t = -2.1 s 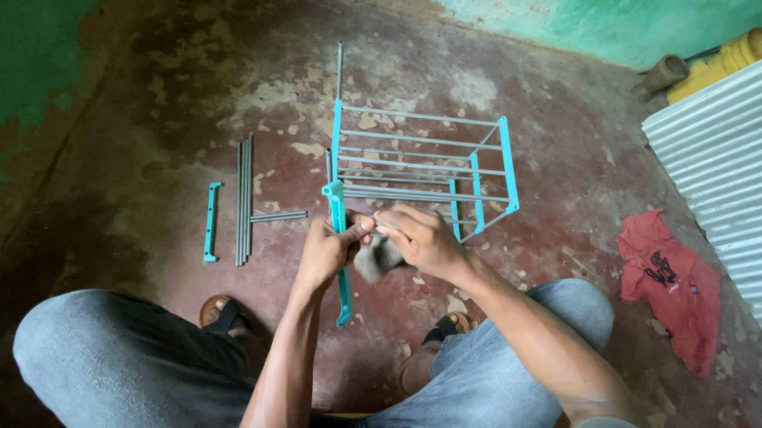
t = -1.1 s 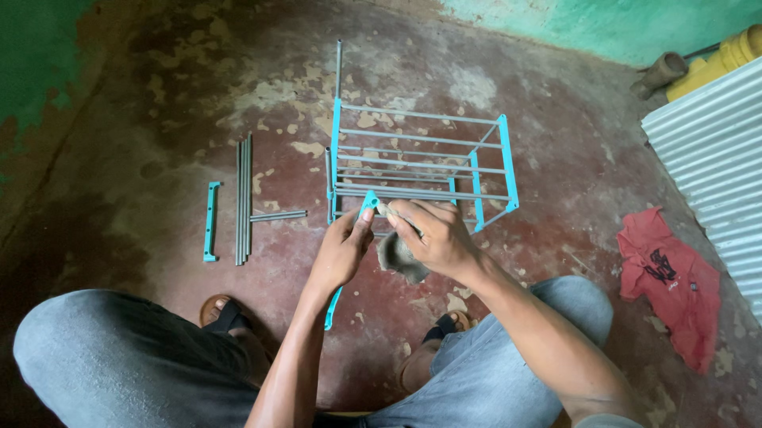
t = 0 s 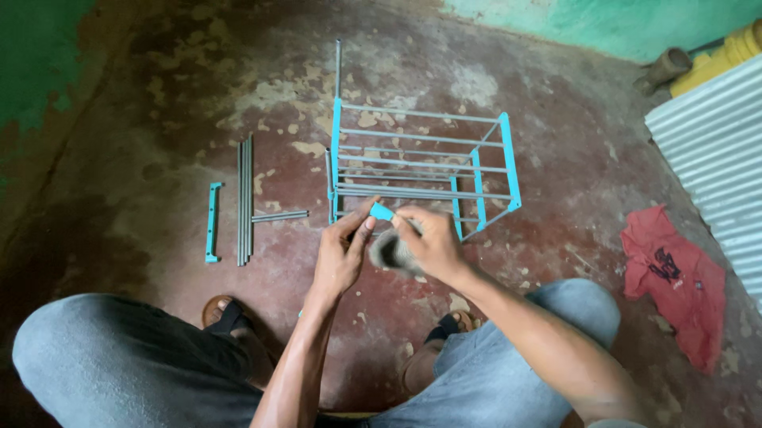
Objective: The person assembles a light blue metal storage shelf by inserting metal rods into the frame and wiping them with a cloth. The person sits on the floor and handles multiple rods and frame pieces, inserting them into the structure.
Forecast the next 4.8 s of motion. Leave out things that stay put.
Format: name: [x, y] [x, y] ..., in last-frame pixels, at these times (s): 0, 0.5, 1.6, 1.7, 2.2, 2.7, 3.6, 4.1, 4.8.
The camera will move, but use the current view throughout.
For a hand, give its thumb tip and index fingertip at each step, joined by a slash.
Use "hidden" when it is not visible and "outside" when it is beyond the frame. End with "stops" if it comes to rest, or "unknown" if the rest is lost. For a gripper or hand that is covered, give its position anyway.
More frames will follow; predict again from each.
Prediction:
light blue plastic frame bar: [367, 226] [342, 251] [320, 252] [319, 254] [324, 261] [329, 258] [366, 220] [371, 221] [373, 226]
grey wiping cloth: [392, 250] [401, 270] [408, 201] [390, 227] [386, 260] [391, 263] [392, 263] [386, 252] [382, 278]
left hand: [374, 218]/[376, 194] [385, 225]/[383, 201] [370, 222]/[369, 199] [371, 224]/[372, 202] [376, 227]/[373, 208] [377, 218]/[369, 198] [382, 221]/[372, 201] [387, 227]/[368, 212] [386, 233]/[369, 221]
right hand: [400, 220]/[399, 215] [408, 215]/[401, 207] [393, 215]/[387, 216] [389, 219]/[383, 215] [386, 222]/[385, 213] [390, 215]/[389, 207] [394, 215]/[390, 206] [393, 221]/[391, 219] [396, 231]/[392, 230]

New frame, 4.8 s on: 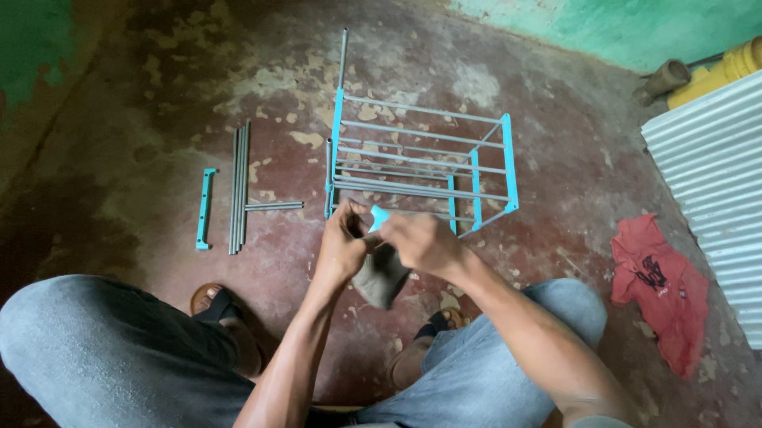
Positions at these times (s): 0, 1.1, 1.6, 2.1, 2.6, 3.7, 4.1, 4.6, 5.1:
light blue plastic frame bar: [374, 221] [372, 286] [357, 265] [344, 264] [358, 266] [367, 275] stops
grey wiping cloth: [382, 273] [394, 261] [392, 246] [406, 234] [379, 258] [380, 266] [371, 254] [381, 289] [381, 259]
left hand: [388, 229]/[370, 216] [390, 225]/[384, 214] [351, 208]/[365, 201] [334, 198]/[349, 197] [349, 201]/[363, 204] [356, 207]/[370, 208] [350, 208]/[364, 207] [358, 207]/[372, 208] [356, 207]/[373, 201]
right hand: [398, 227]/[393, 225] [393, 216]/[386, 210] [399, 202]/[399, 195] [405, 195]/[401, 191] [384, 213]/[375, 208] [377, 220]/[368, 206] [363, 228]/[356, 219] [366, 224]/[361, 217] [371, 214]/[368, 206]

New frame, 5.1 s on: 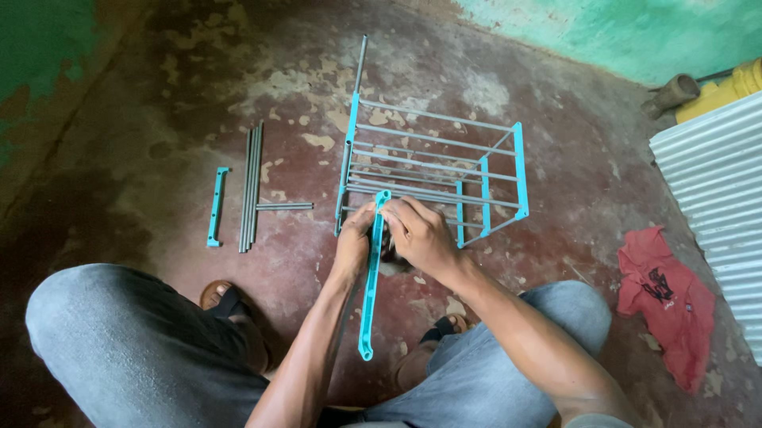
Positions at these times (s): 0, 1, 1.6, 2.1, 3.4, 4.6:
light blue plastic frame bar: [373, 276] [376, 276] [380, 279] [381, 269] [369, 264] [365, 257]
grey wiping cloth: [394, 258] [391, 243] [400, 253] [401, 248] [394, 265] [384, 274]
right hand: [387, 214]/[384, 207] [388, 213]/[381, 201] [397, 210]/[391, 204] [394, 215]/[385, 207] [384, 227]/[380, 222] [378, 260]/[374, 257]

